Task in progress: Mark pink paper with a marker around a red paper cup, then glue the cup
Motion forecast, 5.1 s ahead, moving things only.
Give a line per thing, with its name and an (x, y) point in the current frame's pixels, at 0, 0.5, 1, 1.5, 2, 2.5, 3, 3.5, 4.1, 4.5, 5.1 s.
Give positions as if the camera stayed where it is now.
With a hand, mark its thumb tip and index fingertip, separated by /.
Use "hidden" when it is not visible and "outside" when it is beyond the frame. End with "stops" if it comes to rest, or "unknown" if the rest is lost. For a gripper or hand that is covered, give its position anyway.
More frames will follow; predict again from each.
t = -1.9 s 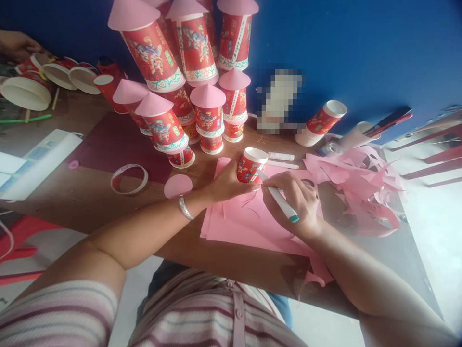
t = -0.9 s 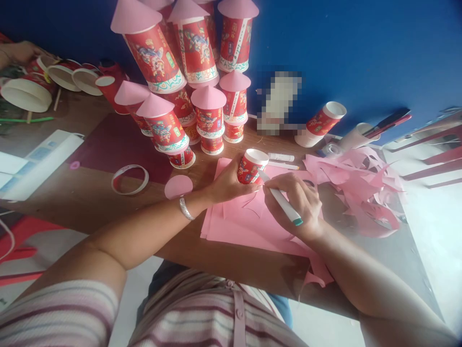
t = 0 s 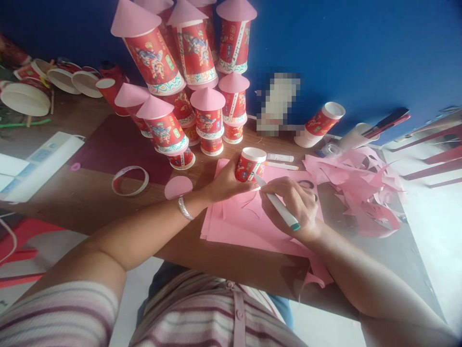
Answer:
left hand: (262, 187)/(252, 165) (257, 181)/(255, 172) (255, 180)/(254, 170) (256, 182)/(254, 166) (261, 183)/(255, 167) (264, 190)/(257, 166) (263, 184)/(255, 166) (263, 189)/(255, 164) (264, 186)/(253, 164) (261, 183)/(253, 164) (265, 187)/(253, 163)

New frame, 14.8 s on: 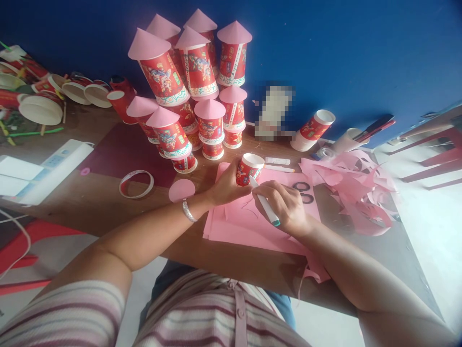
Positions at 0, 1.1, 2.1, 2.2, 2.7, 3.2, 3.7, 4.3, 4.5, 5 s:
red patterned paper cup: (249, 171) (247, 168) (253, 167) (253, 168) (248, 153) (236, 155) (242, 163) (245, 171) (242, 170) (240, 171)
white marker with green end: (265, 203) (281, 172) (277, 167) (275, 167) (270, 167) (318, 155) (271, 176) (266, 193) (265, 190) (271, 183)
left hand: (260, 188)/(251, 164) (251, 178)/(255, 164) (250, 178)/(258, 167) (251, 178)/(258, 167) (239, 161)/(245, 151) (232, 162)/(233, 156) (236, 175)/(246, 158) (245, 184)/(254, 163) (244, 186)/(250, 162) (242, 182)/(244, 163)
right hand: (264, 194)/(251, 194) (267, 174)/(266, 164) (262, 171)/(265, 158) (263, 172)/(264, 159) (260, 171)/(259, 159) (306, 146)/(297, 142) (256, 182)/(257, 172) (256, 190)/(252, 192) (257, 189)/(253, 190) (262, 183)/(257, 179)

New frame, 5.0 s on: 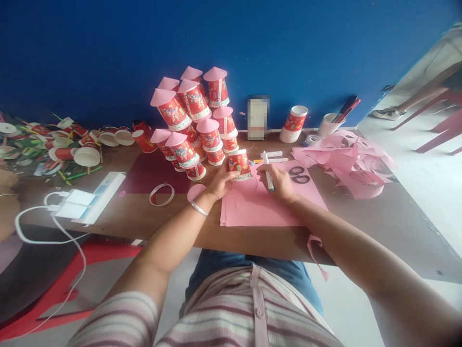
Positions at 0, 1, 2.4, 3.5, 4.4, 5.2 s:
white marker with green end: (268, 172) (278, 172) (275, 172) (270, 173) (271, 173) (266, 175)
left hand: (241, 172)/(242, 159) (242, 172)/(246, 164) (255, 174)/(249, 166) (252, 173)/(248, 167) stops

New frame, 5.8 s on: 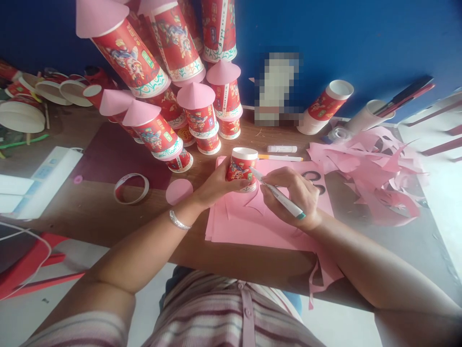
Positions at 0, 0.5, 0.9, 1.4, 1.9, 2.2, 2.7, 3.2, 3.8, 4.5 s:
white marker with green end: (279, 196) (277, 197) (276, 196) (279, 196) (277, 200) (278, 199) (278, 197) (275, 199) (276, 200) (278, 207)
right hand: (264, 183)/(262, 184) (265, 181)/(260, 187) (263, 180)/(261, 184) (267, 179)/(264, 184) (265, 184)/(261, 189) (266, 183)/(261, 188) (266, 181)/(262, 185) (264, 183)/(259, 186) (265, 184)/(261, 188) (262, 192)/(259, 194)

